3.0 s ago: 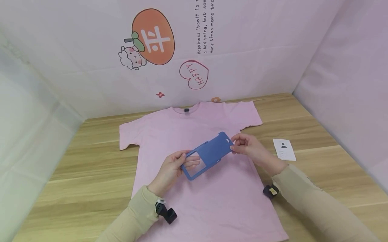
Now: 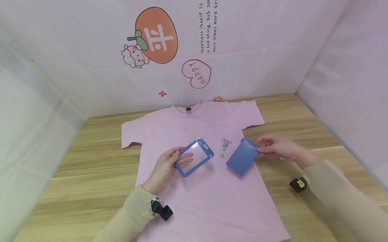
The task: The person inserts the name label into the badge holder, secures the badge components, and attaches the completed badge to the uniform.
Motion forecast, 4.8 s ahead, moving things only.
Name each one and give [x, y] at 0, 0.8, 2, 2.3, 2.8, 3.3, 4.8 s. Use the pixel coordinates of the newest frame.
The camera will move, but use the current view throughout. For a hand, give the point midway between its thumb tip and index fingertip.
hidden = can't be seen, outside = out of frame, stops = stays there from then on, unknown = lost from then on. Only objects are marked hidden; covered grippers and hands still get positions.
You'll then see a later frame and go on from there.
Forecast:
blue badge holder back cover: [243, 157] [239, 163] stops
right hand: [260, 148] [253, 152] [253, 151] [256, 150] [261, 143] [271, 137] [287, 143]

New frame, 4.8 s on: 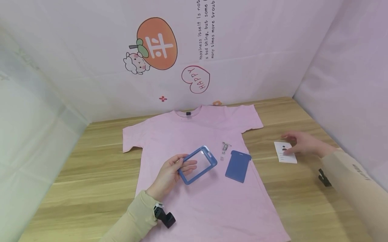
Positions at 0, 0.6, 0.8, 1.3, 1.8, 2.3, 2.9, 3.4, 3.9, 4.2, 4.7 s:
white printed name card: [286, 152] [283, 151] [281, 150] [281, 149] [280, 148] [275, 143] [258, 140] [237, 143] [227, 144] [224, 144] [212, 147]
right hand: [286, 146] [284, 147] [284, 147] [284, 146] [286, 143] [287, 140] [275, 139] [261, 141] [249, 141] [244, 142] [241, 142]

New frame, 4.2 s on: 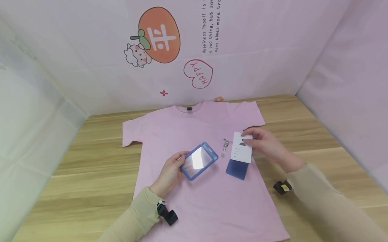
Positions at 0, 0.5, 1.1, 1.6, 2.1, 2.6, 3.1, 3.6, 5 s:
white printed name card: [241, 147] [230, 148] [229, 152] [225, 149] [221, 152] [213, 155] [209, 156] [206, 159] [203, 162]
left hand: [192, 155] [192, 155] [191, 155] [192, 154] [195, 154] [196, 154] [197, 153] [200, 156] [201, 158]
right hand: [246, 139] [244, 140] [243, 145] [239, 145] [233, 145] [226, 148] [222, 149] [219, 152] [215, 152]

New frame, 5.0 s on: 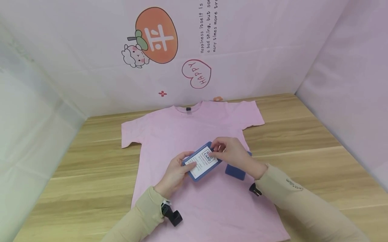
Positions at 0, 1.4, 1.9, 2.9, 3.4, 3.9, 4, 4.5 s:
blue badge holder back cover: [235, 171] [235, 171] [235, 171] [238, 163] [238, 164] [241, 162] stops
right hand: [214, 152] [239, 140] [241, 149] [241, 157] [242, 157] [246, 154] [246, 153] [245, 150]

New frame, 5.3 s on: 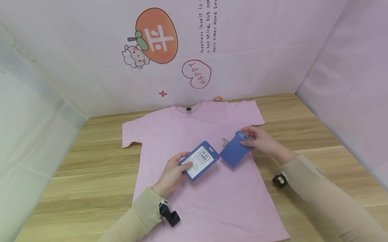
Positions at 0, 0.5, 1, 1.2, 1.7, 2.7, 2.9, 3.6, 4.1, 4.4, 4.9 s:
blue badge holder back cover: [236, 149] [233, 143] [230, 140] [227, 140] [221, 143] [224, 143] [225, 143] [224, 144] [223, 145] [222, 146] [219, 147]
right hand: [244, 137] [243, 132] [242, 130] [239, 130] [233, 133] [237, 133] [238, 134] [236, 134] [234, 135] [234, 135] [232, 137]

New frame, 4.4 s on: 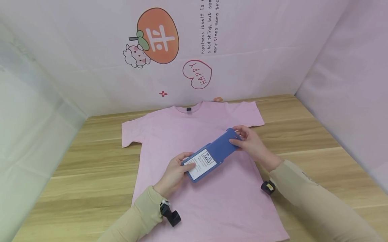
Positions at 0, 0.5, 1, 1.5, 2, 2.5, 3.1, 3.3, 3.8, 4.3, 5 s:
blue badge holder back cover: [222, 146] [220, 148] [215, 153] [212, 153] [211, 155] [210, 157] [212, 155] [211, 156] [210, 157] [209, 159] [207, 160]
white printed name card: [200, 164] [199, 165] [196, 168] [193, 168] [192, 170] [193, 170] [193, 167] [192, 166] [192, 168] [192, 169] [192, 172]
right hand: [235, 136] [232, 137] [227, 142] [226, 141] [226, 143] [225, 145] [226, 145] [225, 143] [224, 145] [223, 147] [222, 149]

